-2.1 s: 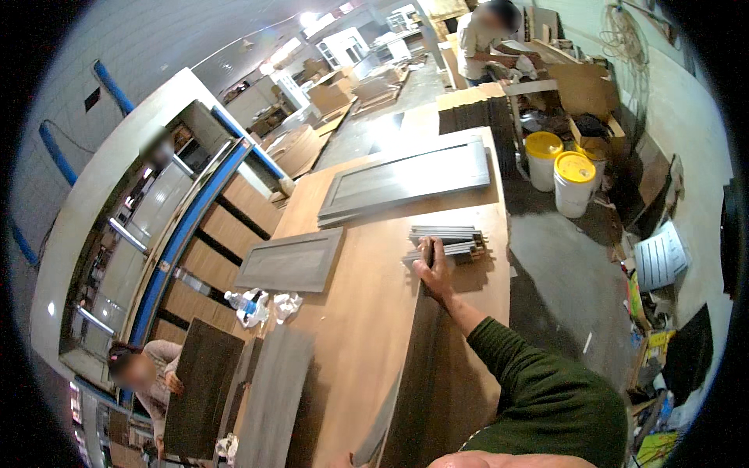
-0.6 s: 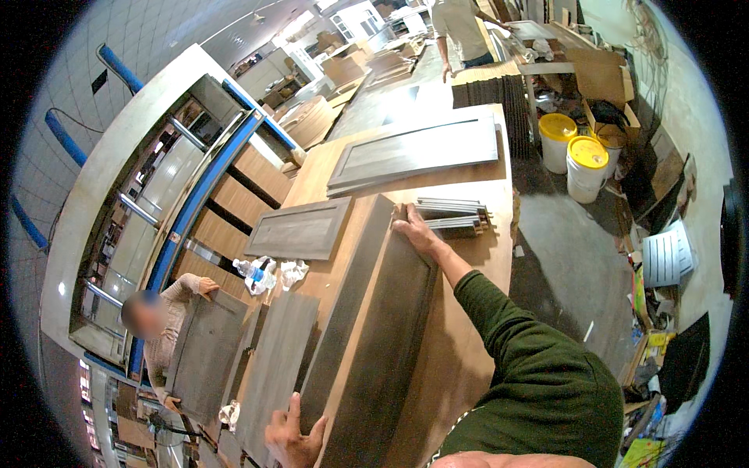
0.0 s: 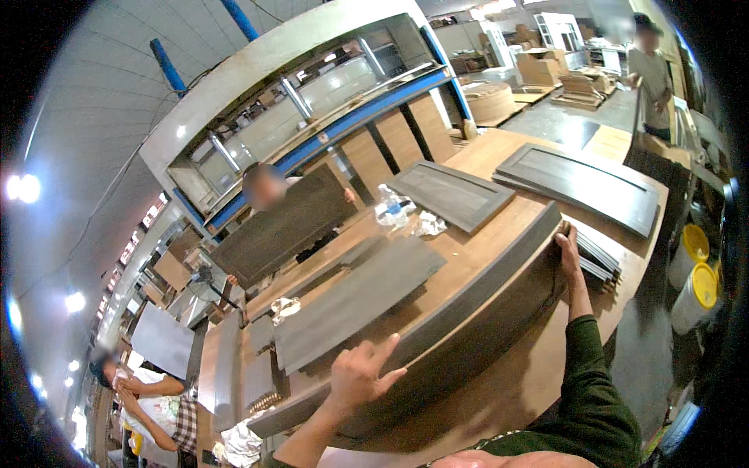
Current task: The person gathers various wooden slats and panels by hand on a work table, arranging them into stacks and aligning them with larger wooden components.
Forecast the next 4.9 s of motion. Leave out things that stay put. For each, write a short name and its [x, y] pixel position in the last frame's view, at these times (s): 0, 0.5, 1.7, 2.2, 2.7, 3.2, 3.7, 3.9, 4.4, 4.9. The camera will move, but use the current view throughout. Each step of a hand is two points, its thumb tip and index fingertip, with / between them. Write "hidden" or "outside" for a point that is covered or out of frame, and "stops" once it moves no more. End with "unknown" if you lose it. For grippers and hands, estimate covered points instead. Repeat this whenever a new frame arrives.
grey framed cabinet door: [462, 365] [474, 350] [469, 342] [483, 339] [469, 360] [405, 385] [413, 383] [414, 387] [409, 389] [440, 364]
long grey frame slat: [439, 322] [457, 298] [479, 294] [476, 304] [451, 325] [381, 366] [387, 355] [396, 358] [393, 360] [419, 339]
left hand: [402, 370]/[396, 336] [409, 356]/[407, 320] [404, 375]/[400, 334] [408, 379]/[408, 338] [402, 387]/[404, 348] [313, 427]/[286, 422] [337, 406]/[321, 411] [339, 409]/[323, 414] [341, 409]/[325, 416] [324, 412]/[305, 408]
right hand: [558, 234]/[561, 222] [561, 231]/[564, 220] [553, 234]/[562, 224] [585, 190]/[588, 171] [519, 213]/[523, 209] [411, 373]/[395, 351] [403, 361]/[383, 345] [412, 361]/[394, 347] [413, 373]/[389, 347] [306, 435]/[274, 393]

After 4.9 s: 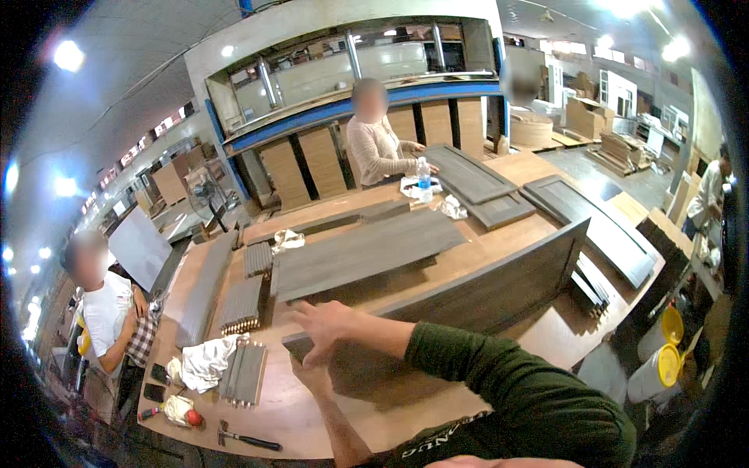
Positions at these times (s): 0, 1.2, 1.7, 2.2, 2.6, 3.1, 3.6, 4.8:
grey framed cabinet door: [462, 318] [401, 129] [439, 335] [445, 300] [406, 345] [442, 328] [435, 336] [540, 307]
left hand: [328, 342]/[307, 334] [362, 258]/[337, 230] [480, 315]/[475, 293] [504, 288]/[479, 270] [511, 297]/[496, 282] [389, 336]/[369, 316] [404, 334]/[366, 328] [499, 340]/[498, 323]
right hand: [315, 356]/[293, 304] [494, 270]/[488, 240] [551, 314]/[565, 299] [564, 263]/[568, 241] [542, 278]/[548, 239] [557, 263]/[558, 244] [527, 299]/[520, 253] [664, 343]/[660, 334]

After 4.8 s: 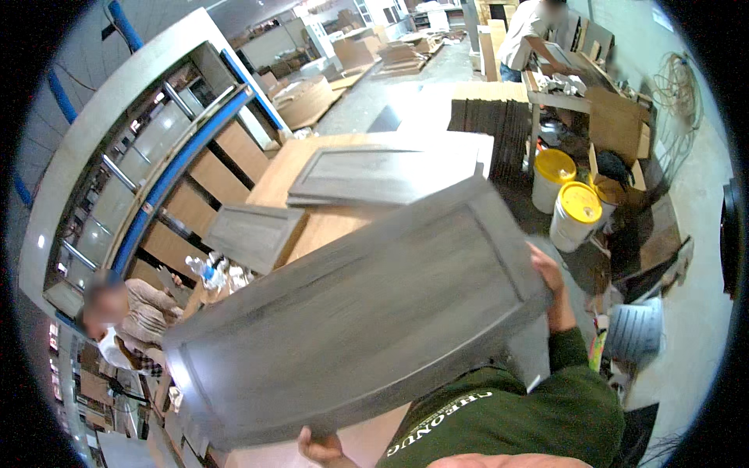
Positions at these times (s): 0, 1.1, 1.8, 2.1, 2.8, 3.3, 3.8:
grey framed cabinet door: [363, 316] [375, 174] stops
bundle of short grey slats: [386, 271] [386, 271] [386, 267] [370, 279] [363, 299] stops
left hand: [304, 430]/[300, 408] [363, 361]/[341, 365] [402, 290]/[385, 290] [384, 301]/[369, 298] outside outside outside
right hand: [530, 260]/[519, 245] [503, 252]/[500, 244] [414, 282]/[411, 262] [396, 298]/[394, 274] [380, 370]/[380, 351] [371, 399]/[370, 382] [357, 436]/[351, 423]

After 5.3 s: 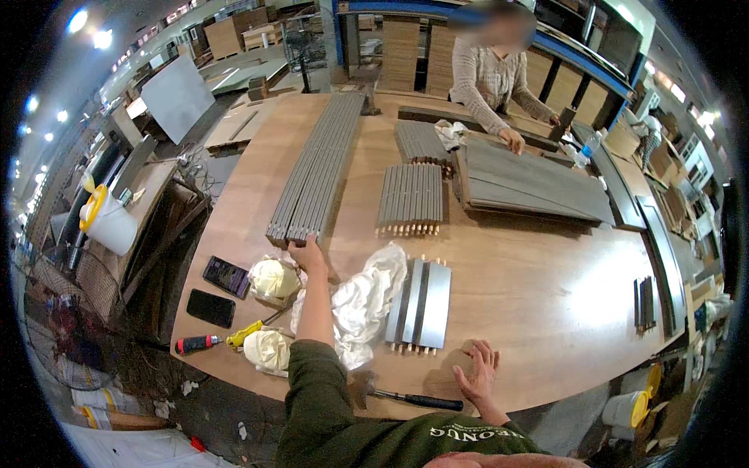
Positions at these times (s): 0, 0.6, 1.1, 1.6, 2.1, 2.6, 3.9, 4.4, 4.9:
bundle of long grey slats: [328, 164] [336, 159] [343, 157] [318, 167] [312, 315] [435, 277] [593, 295] [584, 265] [572, 278]
left hand: [313, 233]/[294, 239] [325, 227]/[291, 224] [331, 239]/[307, 210] [314, 241]/[289, 213] [277, 431]/[243, 380] [364, 399]/[344, 358] [520, 351]/[533, 308] [568, 282]/[566, 248] [541, 288]/[540, 253]
right hand: [456, 369]/[470, 352] [455, 371]/[467, 355] [451, 369]/[463, 353] [449, 356]/[454, 336] [330, 307]/[290, 311] [440, 339]/[398, 342] [605, 344]/[611, 337] [602, 335]/[611, 326] [626, 322]/[643, 317]

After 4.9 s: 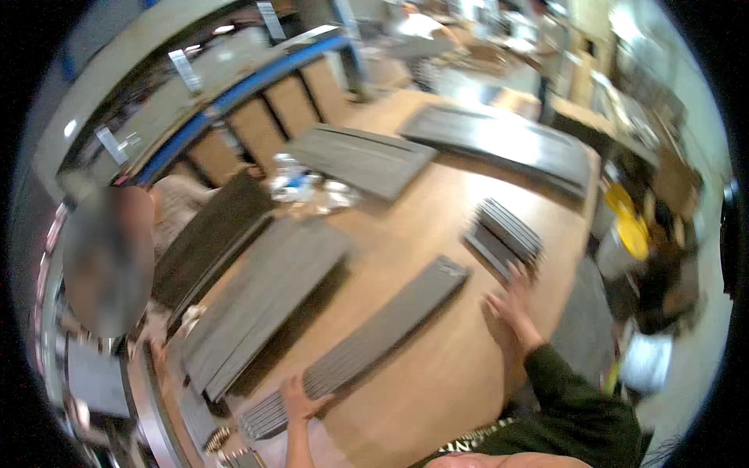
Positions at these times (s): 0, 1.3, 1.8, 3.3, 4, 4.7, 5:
bundle of long grey slats: [360, 349] [402, 338] stops
short grey rail with dowels: [489, 254] [371, 318] [429, 283] [444, 312] [434, 312] [424, 291] [457, 307]
long grey frame slat: hidden hidden [391, 370] [387, 381] [393, 387] hidden hidden
left hand: [333, 397]/[302, 370] [418, 325]/[407, 318] [460, 296]/[452, 289] [463, 318]/[457, 309] [446, 320]/[432, 309] [448, 299]/[436, 289] [475, 313]/[469, 301]
right hand: [487, 297]/[506, 265] [467, 301]/[477, 269] [472, 309]/[473, 292] [478, 316]/[473, 306] [506, 304]/[506, 298] [509, 294]/[508, 290] [511, 288]/[511, 286]

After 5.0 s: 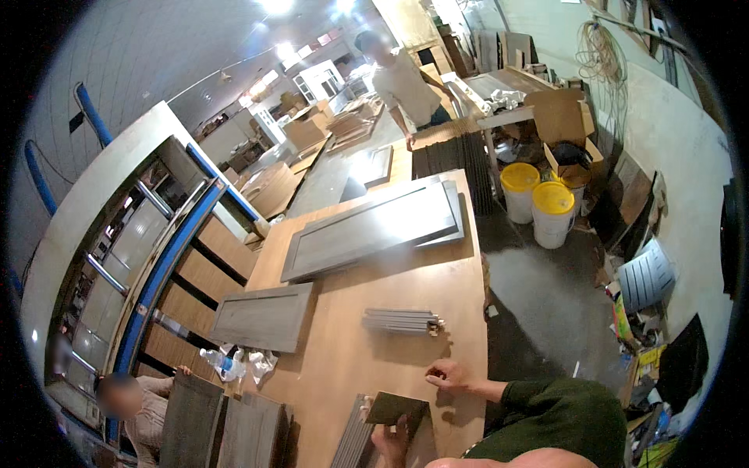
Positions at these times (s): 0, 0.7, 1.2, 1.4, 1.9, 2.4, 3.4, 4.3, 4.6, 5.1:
bundle of long grey slats: [351, 439] [351, 439] outside outside [334, 450] stops
short grey rail with dowels: [396, 412] [421, 405] [435, 370] [441, 360] [434, 361] [388, 367] [378, 382] [371, 369] stops
long grey frame slat: hidden hidden outside outside outside outside [377, 467] outside outside outside
flat grey wooden panel: [252, 433] [252, 433] [252, 433] [252, 433] [252, 433] [252, 433] [252, 464] [260, 463] outside outside
left hand: [403, 416]/[393, 409] [420, 426]/[405, 416] [357, 464]/[325, 453] [343, 451]/[309, 444] outside outside outside outside outside outside
right hand: [431, 375]/[432, 371] [424, 423]/[414, 387] [432, 399]/[432, 366] [433, 390]/[431, 361] [432, 398]/[432, 370] [384, 387]/[383, 362] [371, 405]/[373, 373] [368, 392]/[373, 351] [361, 380]/[340, 348] [368, 376]/[343, 355]

